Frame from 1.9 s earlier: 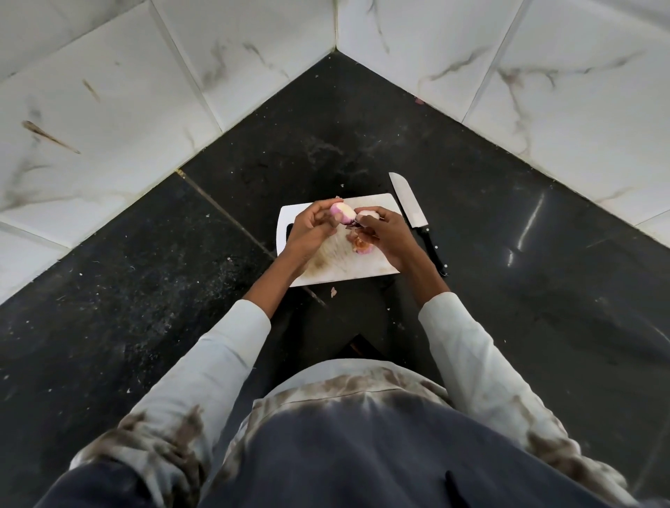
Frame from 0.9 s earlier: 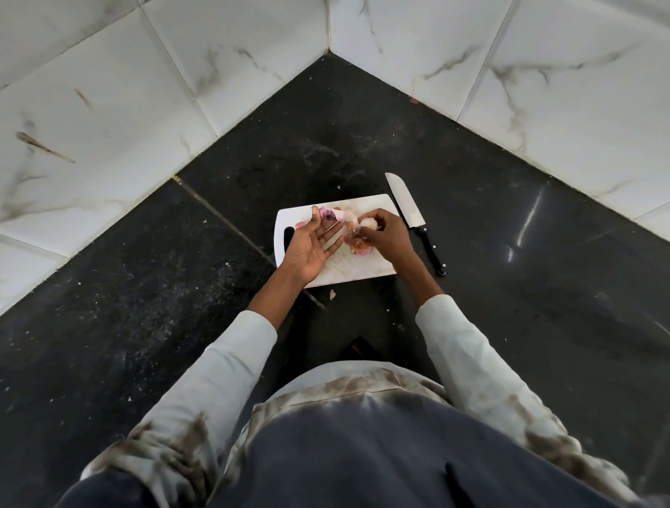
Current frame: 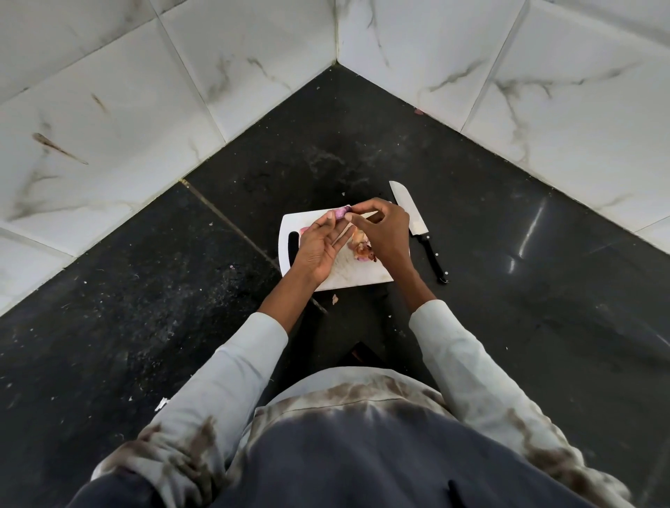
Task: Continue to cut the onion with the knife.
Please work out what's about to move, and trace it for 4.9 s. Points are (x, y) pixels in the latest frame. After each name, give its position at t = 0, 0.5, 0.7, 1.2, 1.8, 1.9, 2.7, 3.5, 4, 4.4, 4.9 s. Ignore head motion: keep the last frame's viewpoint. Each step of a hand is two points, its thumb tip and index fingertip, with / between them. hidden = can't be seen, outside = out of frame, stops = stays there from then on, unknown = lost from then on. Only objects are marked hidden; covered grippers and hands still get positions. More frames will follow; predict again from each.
larger onion half: (340, 213) (341, 211) (339, 210) (340, 209) (340, 209) (341, 209) (345, 207) (339, 219) (331, 225) (284, 214) (280, 231)
left hand: (334, 218)/(345, 214) (333, 215)/(346, 212) (332, 214)/(346, 213) (333, 212)/(347, 209) (335, 214)/(342, 208) (335, 212)/(340, 209) (352, 223)/(340, 200) (344, 234)/(338, 206) (337, 238)/(328, 217) (286, 218)/(288, 217) (288, 235)/(278, 228)
right hand: (350, 214)/(353, 210) (349, 213)/(354, 210) (350, 212)/(354, 210) (350, 211)/(353, 207) (350, 210)/(353, 209) (351, 212)/(354, 211) (357, 209)/(357, 207) (369, 205)/(363, 201) (375, 226)/(377, 222) (341, 224)/(347, 220) (307, 242)/(306, 229)

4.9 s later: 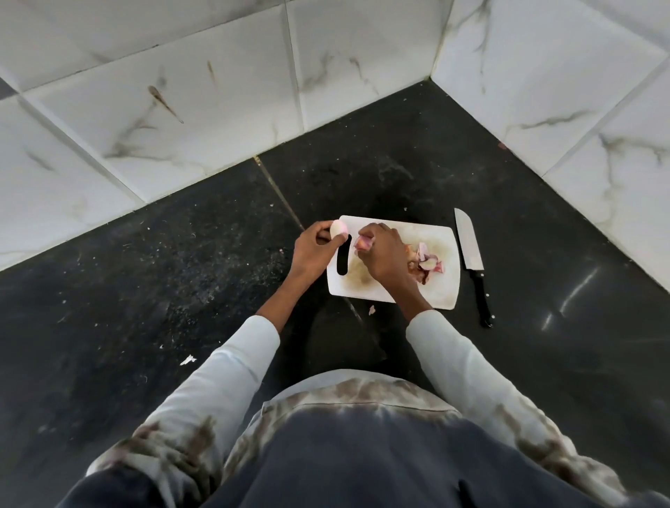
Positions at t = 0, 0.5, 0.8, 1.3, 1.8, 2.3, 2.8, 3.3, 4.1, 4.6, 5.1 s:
larger onion half: (338, 229) (363, 239) (364, 236) hidden hidden hidden hidden hidden hidden hidden hidden
smaller pink onion half: (363, 243) (399, 234) (402, 232) (415, 231) (411, 226) (407, 224) (406, 223) (402, 221) (399, 226) (400, 221) (394, 215)
left hand: (345, 235)/(336, 226) (366, 252)/(363, 226) (365, 242)/(365, 221) (409, 230)/(409, 220) (410, 230)/(402, 218) (408, 229)/(399, 217) (404, 224)/(396, 213) (402, 221)/(397, 212) (403, 227)/(392, 219) (391, 220)/(396, 216) (390, 217)/(393, 214)
right hand: (360, 247)/(362, 234) (397, 236)/(401, 226) (406, 238)/(402, 223) (425, 234)/(424, 224) (415, 222)/(417, 221) (412, 222)/(413, 222) (418, 219)/(415, 221) (406, 220)/(410, 219) (408, 224)/(408, 221) (417, 220)/(416, 224) (411, 221)/(411, 227)

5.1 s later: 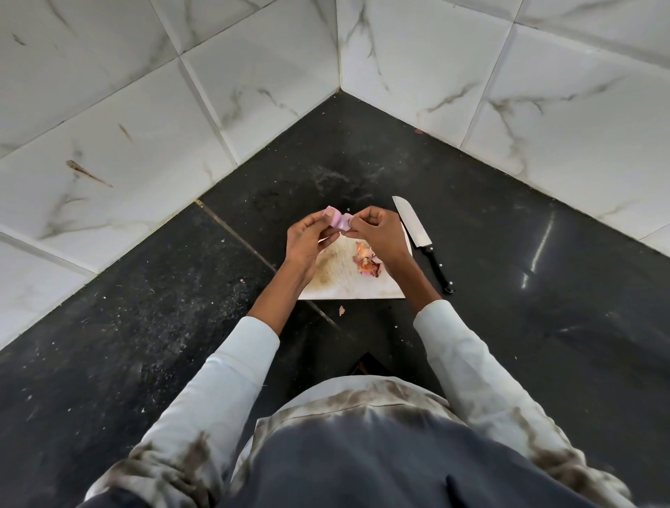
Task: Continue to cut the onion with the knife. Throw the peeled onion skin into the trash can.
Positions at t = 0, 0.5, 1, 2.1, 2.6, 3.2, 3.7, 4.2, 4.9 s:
smaller pink onion half: (332, 217) (338, 218) (340, 222) (323, 233) (309, 235) (334, 237) stops
bunch of onion skins: (366, 260) (366, 260) (366, 260) (366, 260) (366, 260) (366, 260) (368, 257) (373, 256) (381, 256)
left hand: (329, 219)/(333, 216) (342, 219)/(336, 211) (338, 218)/(336, 210) (314, 229)/(325, 227) (314, 236)/(304, 229) (335, 239)/(334, 229) (348, 246)/(354, 235) (356, 250)/(359, 243) (361, 255)/(371, 254)
right hand: (348, 218)/(351, 223) (344, 214)/(349, 215) (345, 223)/(349, 218) (358, 227)/(361, 225) (386, 232)/(384, 230) (388, 241)/(388, 242) (382, 243)/(380, 242) (370, 276)/(381, 242) (375, 264)/(380, 248)

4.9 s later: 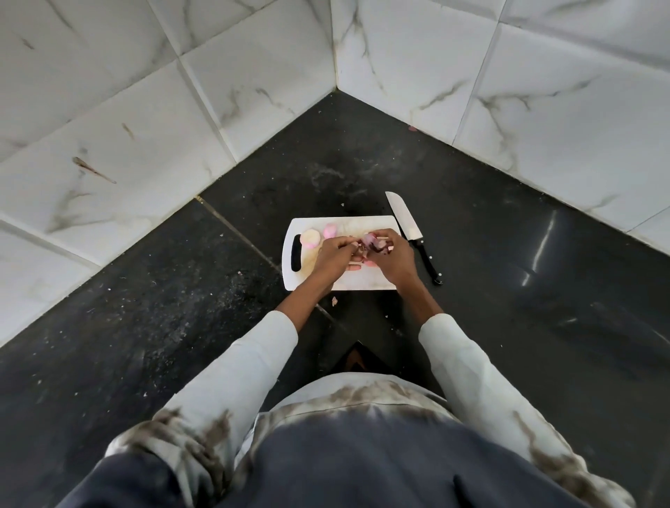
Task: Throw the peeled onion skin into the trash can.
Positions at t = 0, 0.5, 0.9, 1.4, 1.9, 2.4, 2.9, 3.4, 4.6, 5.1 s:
bunch of onion skins: (370, 247) (379, 281) (367, 322) (369, 426) (368, 429) hidden hidden hidden hidden hidden
small onion skin scrap: (334, 302) (334, 302) (334, 302) (334, 302) (334, 302) (334, 302) (334, 302) (334, 299) (311, 266) hidden
left hand: (352, 248)/(362, 246) (360, 289)/(368, 281) (348, 338)/(355, 326) (347, 443)/(356, 431) (355, 443)/(366, 439) (347, 416)/(359, 401) (326, 332)/(334, 319) (337, 308)/(331, 297) (323, 265)/(323, 264) (326, 273)/(327, 274)
right hand: (366, 256)/(371, 241) (376, 291)/(378, 273) (366, 336)/(366, 318) (364, 445)/(364, 421) (370, 446)/(371, 422) (368, 409)/(359, 390) (358, 327)/(347, 312) (357, 280)/(351, 273) (355, 242)/(353, 241) (356, 251)/(355, 252)

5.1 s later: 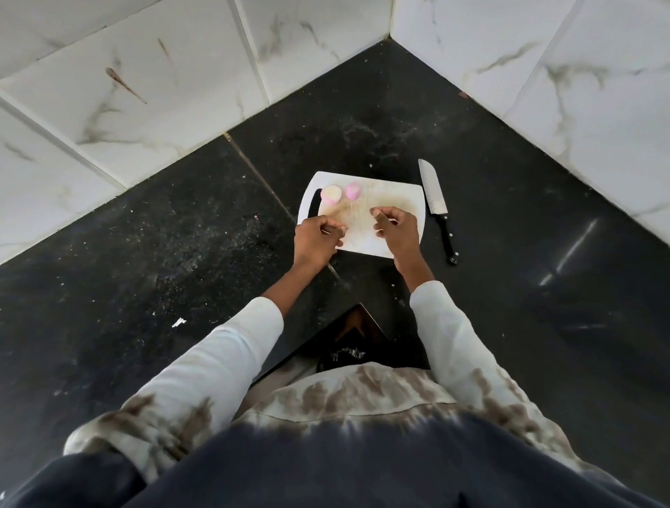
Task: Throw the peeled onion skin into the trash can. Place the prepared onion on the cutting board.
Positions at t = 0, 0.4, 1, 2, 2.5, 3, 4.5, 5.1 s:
larger onion half: (331, 195) (331, 195) (331, 195) (331, 195) (331, 195) (331, 195) (332, 195) (351, 206)
smaller pink onion half: (353, 192) (353, 192) (353, 192) (353, 192) (353, 192) (353, 192) (348, 192) (377, 207)
left hand: (341, 230)/(341, 231) (363, 313)/(367, 314) (324, 397)/(328, 396) (343, 384)/(337, 383) (344, 386)/(345, 380) (346, 335)/(349, 332) (330, 204)/(326, 179) (354, 215)/(347, 195)
right hand: (375, 213)/(374, 215) (374, 328)/(367, 326) (347, 402)/(343, 401) (355, 386)/(358, 382) (355, 384)/(348, 365) (371, 319)/(367, 312) (351, 204)/(351, 179) (369, 210)/(380, 203)

